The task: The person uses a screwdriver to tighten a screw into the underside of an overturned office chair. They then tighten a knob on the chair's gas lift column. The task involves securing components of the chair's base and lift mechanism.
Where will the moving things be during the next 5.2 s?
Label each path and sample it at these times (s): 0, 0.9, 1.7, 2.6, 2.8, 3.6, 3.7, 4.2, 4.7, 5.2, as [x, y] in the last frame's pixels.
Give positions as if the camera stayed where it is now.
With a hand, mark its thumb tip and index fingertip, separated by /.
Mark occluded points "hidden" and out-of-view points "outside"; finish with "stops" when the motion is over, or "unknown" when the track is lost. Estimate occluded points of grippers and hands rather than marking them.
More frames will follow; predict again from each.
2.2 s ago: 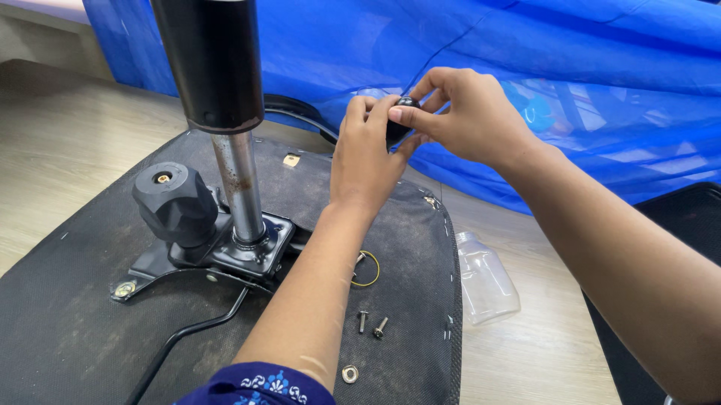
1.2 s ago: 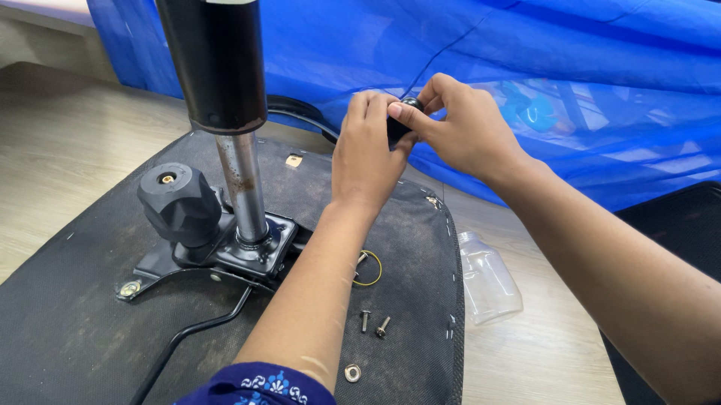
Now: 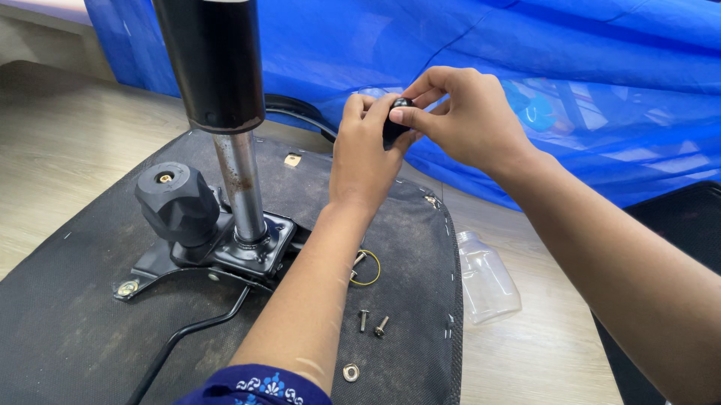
left hand: [415, 137]/[396, 98] [401, 123]/[384, 95] [413, 132]/[391, 97] [410, 126]/[389, 100] [414, 126]/[396, 97] [417, 124]/[402, 97] [420, 132]/[406, 102] [419, 130]/[394, 107] [419, 141]/[399, 108] [419, 143]/[397, 109]
right hand: [398, 115]/[410, 99] [407, 118]/[395, 81] [403, 114]/[393, 94] [391, 116]/[411, 97] [407, 113]/[393, 90] [416, 125]/[406, 97] [413, 123]/[410, 95] [416, 130]/[404, 101] [398, 127]/[416, 103] [400, 132]/[423, 117]

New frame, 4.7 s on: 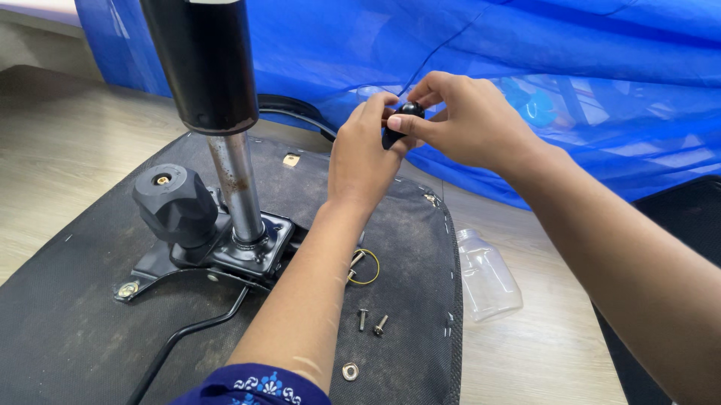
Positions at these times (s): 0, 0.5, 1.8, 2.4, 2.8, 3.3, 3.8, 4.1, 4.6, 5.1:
black-handled screwdriver: [399, 127] [397, 128] [397, 125] [393, 108] [393, 114] [392, 114] [392, 115] [386, 110] [395, 116] [394, 118]
left hand: [416, 137]/[395, 105] [416, 139]/[393, 106] [417, 138]/[396, 97] [415, 120]/[400, 87] [415, 124]/[405, 93] [414, 124]/[403, 95] [421, 125]/[397, 96] [402, 118]/[389, 88] [409, 123]/[398, 91] [413, 130]/[392, 96]
right hand: [394, 123]/[412, 99] [396, 128]/[420, 113] [406, 119]/[414, 96] [403, 100]/[412, 81] [401, 106]/[412, 86] [406, 106]/[410, 92] [396, 98]/[405, 88] [401, 112]/[394, 81] [392, 113]/[404, 93] [407, 104]/[406, 85]

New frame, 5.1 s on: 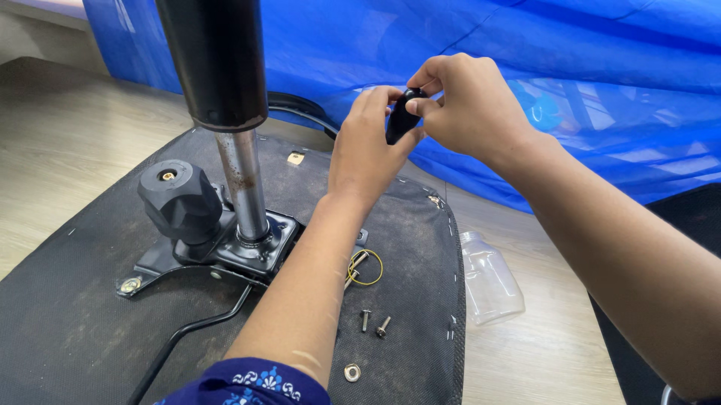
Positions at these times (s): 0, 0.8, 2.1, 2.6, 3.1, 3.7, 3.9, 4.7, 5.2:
left hand: [421, 131]/[400, 96] [416, 129]/[403, 94] [405, 124]/[396, 101] [417, 136]/[400, 91] [409, 126]/[394, 104] [417, 137]/[400, 101] [415, 135]/[399, 103] [414, 137]/[408, 113] [417, 139]/[403, 115]
right hand: [415, 104]/[414, 85] [408, 110]/[412, 90] [405, 119]/[392, 90] [400, 108]/[402, 84] [406, 120]/[391, 90] [397, 104]/[416, 102] [398, 114]/[413, 100] [409, 125]/[406, 98] [391, 116]/[427, 111]

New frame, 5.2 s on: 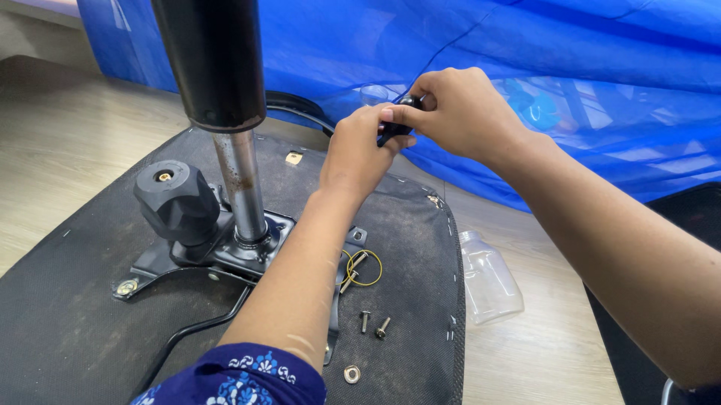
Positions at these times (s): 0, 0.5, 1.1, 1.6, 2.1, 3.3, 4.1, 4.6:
black-handled screwdriver: [398, 121] [398, 109] [397, 109] [393, 97] [392, 98] [392, 109] [393, 105] [398, 105]
left hand: [414, 139]/[399, 115] [413, 122]/[400, 99] [411, 121]/[397, 97] [403, 113]/[392, 93] [399, 113]/[391, 90] [408, 126]/[393, 100] [405, 131]/[386, 110] [404, 122]/[388, 105]
right hand: [387, 116]/[423, 111] [393, 93]/[419, 85] [392, 92]/[413, 85] [409, 95]/[392, 70] [407, 95]/[387, 68] [400, 101]/[395, 80] [398, 104]/[388, 81] [393, 95]/[399, 80]

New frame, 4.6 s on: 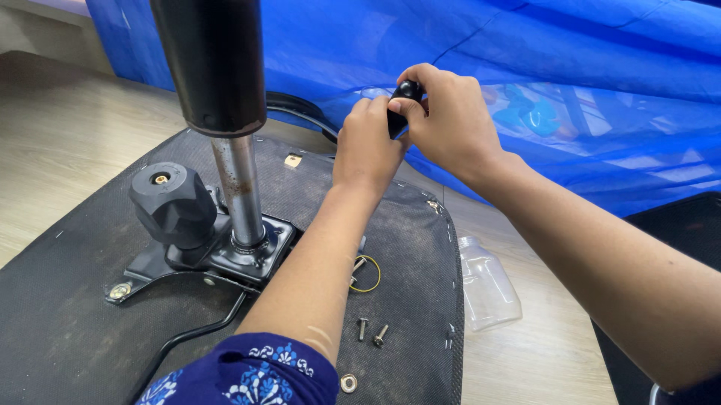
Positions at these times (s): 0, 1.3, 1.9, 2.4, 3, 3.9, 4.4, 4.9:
left hand: [406, 128]/[391, 111] [400, 129]/[389, 115] [412, 137]/[394, 115] [413, 137]/[396, 120] [414, 138]/[400, 113] [411, 141]/[397, 120] [408, 136]/[391, 118] [414, 143]/[393, 115]
right hand: [396, 101]/[402, 86] [394, 107]/[416, 93] [403, 116]/[396, 97] [397, 120]/[416, 97] [399, 105]/[415, 81] [396, 114]/[415, 101] [395, 113]/[412, 93] [402, 111]/[388, 96]

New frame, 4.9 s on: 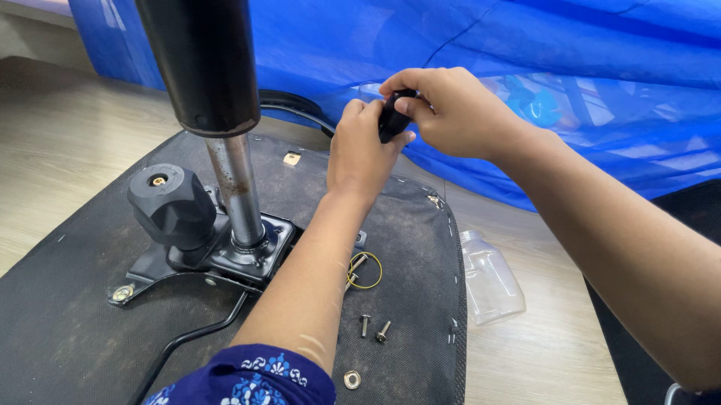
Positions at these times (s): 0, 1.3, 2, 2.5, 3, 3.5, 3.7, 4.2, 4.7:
right hand: [399, 106]/[385, 90] [406, 113]/[392, 84] [402, 118]/[389, 88] [389, 111]/[419, 94] [397, 105]/[413, 93] [404, 117]/[393, 97] [398, 110]/[400, 93] [399, 120]/[385, 100] [388, 115]/[406, 99]

